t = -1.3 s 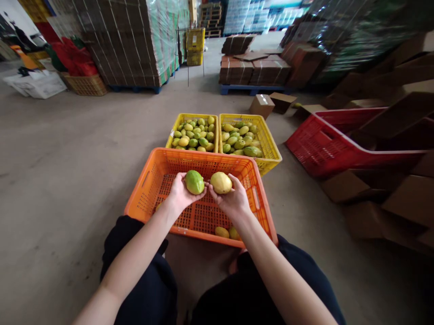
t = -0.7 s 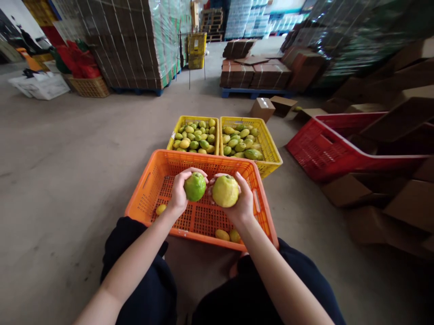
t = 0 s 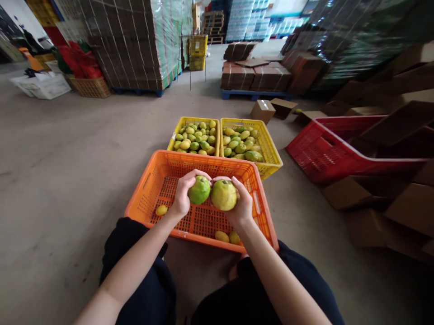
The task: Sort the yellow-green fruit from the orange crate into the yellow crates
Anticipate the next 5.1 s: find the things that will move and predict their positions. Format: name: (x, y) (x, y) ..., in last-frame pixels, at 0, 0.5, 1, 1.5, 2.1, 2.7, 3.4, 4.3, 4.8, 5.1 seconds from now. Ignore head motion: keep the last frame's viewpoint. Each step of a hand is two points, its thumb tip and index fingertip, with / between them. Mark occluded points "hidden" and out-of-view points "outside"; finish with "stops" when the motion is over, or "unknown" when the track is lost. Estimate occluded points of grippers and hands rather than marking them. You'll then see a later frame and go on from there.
green and yellow fruit: (199, 190) (199, 190) (200, 191) (202, 190) (195, 186) (201, 182) (195, 181) (198, 180) stops
left hand: (194, 177)/(210, 181) (194, 180)/(211, 182) (195, 184)/(212, 184) (198, 176)/(213, 182) (191, 173)/(200, 176) (194, 173)/(200, 173) (189, 170)/(198, 173) (192, 175)/(195, 173) (198, 174)/(202, 174) (197, 171)/(205, 172)
right hand: (231, 176)/(217, 181) (230, 177)/(217, 181) (229, 176)/(217, 181) (230, 176)/(218, 180) (229, 174)/(219, 178) (233, 181)/(225, 178) (233, 182)/(222, 178) (230, 182)/(225, 179) (231, 181)/(223, 178) (227, 180)/(218, 179)

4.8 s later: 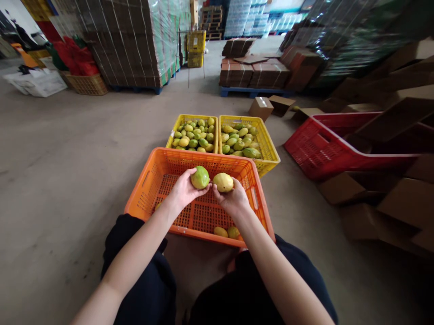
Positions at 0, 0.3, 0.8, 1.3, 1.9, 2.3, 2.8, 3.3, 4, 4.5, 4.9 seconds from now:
green and yellow fruit: (199, 178) (199, 177) (195, 178) (195, 178) (196, 177) (198, 178) (204, 188) (222, 189) (217, 191) (214, 192) (217, 186)
large yellow-green fruit: (223, 182) (220, 183) (219, 179) (219, 179) (209, 178) (202, 167) (209, 176) (220, 174) (217, 179) (216, 178) (211, 177)
left hand: (197, 170)/(201, 170) (196, 168)/(204, 169) (191, 166)/(200, 166) (192, 167)/(200, 166) (193, 166)/(197, 166) (197, 165)/(199, 163) (208, 175)/(210, 166) (207, 178)/(211, 169) (224, 197)/(216, 177) (220, 204)/(220, 175) (218, 196)/(208, 174)
right hand: (229, 177)/(222, 174) (225, 176)/(217, 175) (226, 170)/(217, 171) (222, 169)/(219, 170) (211, 169)/(209, 162) (201, 174)/(203, 165) (205, 180)/(205, 173) (224, 171)/(215, 171) (227, 170)/(211, 178) (225, 168)/(209, 174) (221, 167)/(207, 170)

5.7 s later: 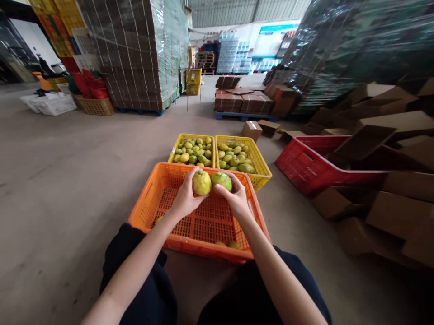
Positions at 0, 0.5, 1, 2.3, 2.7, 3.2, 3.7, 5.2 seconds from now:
green and yellow fruit: (222, 182) (213, 191) (212, 188) (217, 197) (222, 201) (223, 194) (219, 194) (182, 188)
large yellow-green fruit: (201, 182) (197, 181) (188, 181) (193, 185) (194, 190) (195, 188) (197, 189) (202, 206)
left hand: (209, 193)/(199, 167) (207, 185)/(198, 168) (182, 170)/(191, 166) (187, 178)/(197, 177) (186, 180)/(195, 180) (206, 194)/(191, 177) (195, 186)/(194, 177) (174, 177)/(183, 177)
right hand: (214, 183)/(219, 174) (214, 181)/(215, 186) (217, 178)/(211, 178) (218, 185)/(215, 188) (222, 189)/(223, 193) (213, 202)/(222, 182) (216, 199)/(226, 189) (190, 214)/(199, 192)

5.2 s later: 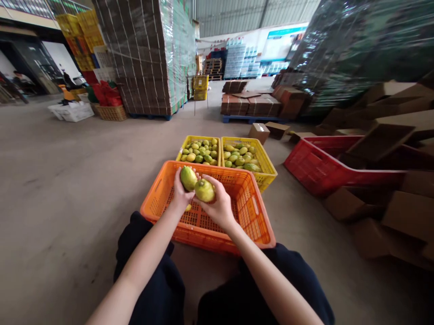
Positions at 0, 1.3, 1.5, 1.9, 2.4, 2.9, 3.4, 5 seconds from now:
green and yellow fruit: (189, 178) (186, 181) (178, 182) (176, 190) (188, 193) (193, 189) (192, 196) (185, 207)
large yellow-green fruit: (205, 190) (216, 187) (225, 191) (227, 199) (220, 201) (216, 192) (226, 189) (210, 217)
left hand: (182, 168)/(189, 169) (179, 170)/(187, 169) (177, 169)/(182, 164) (179, 175)/(183, 173) (193, 172)/(196, 173) (193, 172)/(201, 169) (194, 181)/(200, 178) (189, 196)/(187, 195)
right hand: (194, 197)/(202, 178) (213, 171)/(208, 176) (225, 172)/(216, 178) (228, 176)/(222, 181) (220, 174)/(213, 180) (223, 174)/(214, 175) (237, 173)/(230, 171) (214, 205)/(211, 207)

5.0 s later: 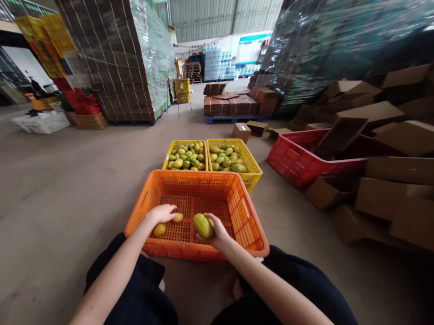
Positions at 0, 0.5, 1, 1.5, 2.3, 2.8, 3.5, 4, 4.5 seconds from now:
green and yellow fruit: (178, 218) (178, 218) (178, 218) (178, 218) (227, 192) (246, 195) (224, 196) (212, 203) (206, 195)
large yellow-green fruit: (203, 226) (221, 165) stops
pale yellow oval fruit: (220, 251) (220, 251) (220, 251) (220, 251) (220, 251) (220, 251) (181, 182) (194, 204) (183, 201)
left hand: (177, 210)/(175, 209) (169, 201)/(167, 202) (163, 213)/(163, 209) (156, 209)/(156, 203) (184, 228)/(183, 225) unknown
right hand: (204, 217)/(201, 220) (227, 170)/(223, 170) (206, 203)/(204, 202) (175, 223)/(172, 216) (230, 178)/(222, 183) (250, 180)/(243, 184) (227, 181)/(225, 187) (215, 187)/(214, 194) (208, 186)/(204, 187)

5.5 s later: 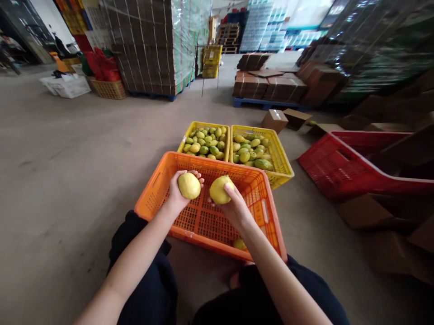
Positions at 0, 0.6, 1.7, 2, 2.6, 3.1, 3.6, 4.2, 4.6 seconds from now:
green and yellow fruit: (221, 190) (224, 193) (202, 178) (195, 176) (195, 187) (192, 181) (196, 183) stops
pale yellow oval fruit: (189, 186) (195, 189) (198, 199) (227, 186) (221, 192) (231, 182) (224, 186) (220, 186) (221, 181)
left hand: (186, 171)/(193, 173) (193, 174)/(207, 166) (192, 175)/(203, 173) (186, 168)/(196, 164) (190, 174)/(197, 172) (188, 173)/(192, 163) (190, 175)/(192, 164) (188, 174)/(195, 171) (192, 172)/(197, 169)
right hand: (223, 184)/(221, 182) (240, 174)/(222, 181) (190, 209)/(197, 184) (240, 178)/(221, 173) (228, 175)/(218, 177) (240, 171)/(230, 165) (233, 174)/(227, 172) (230, 182)/(225, 179) (232, 176)/(226, 174)

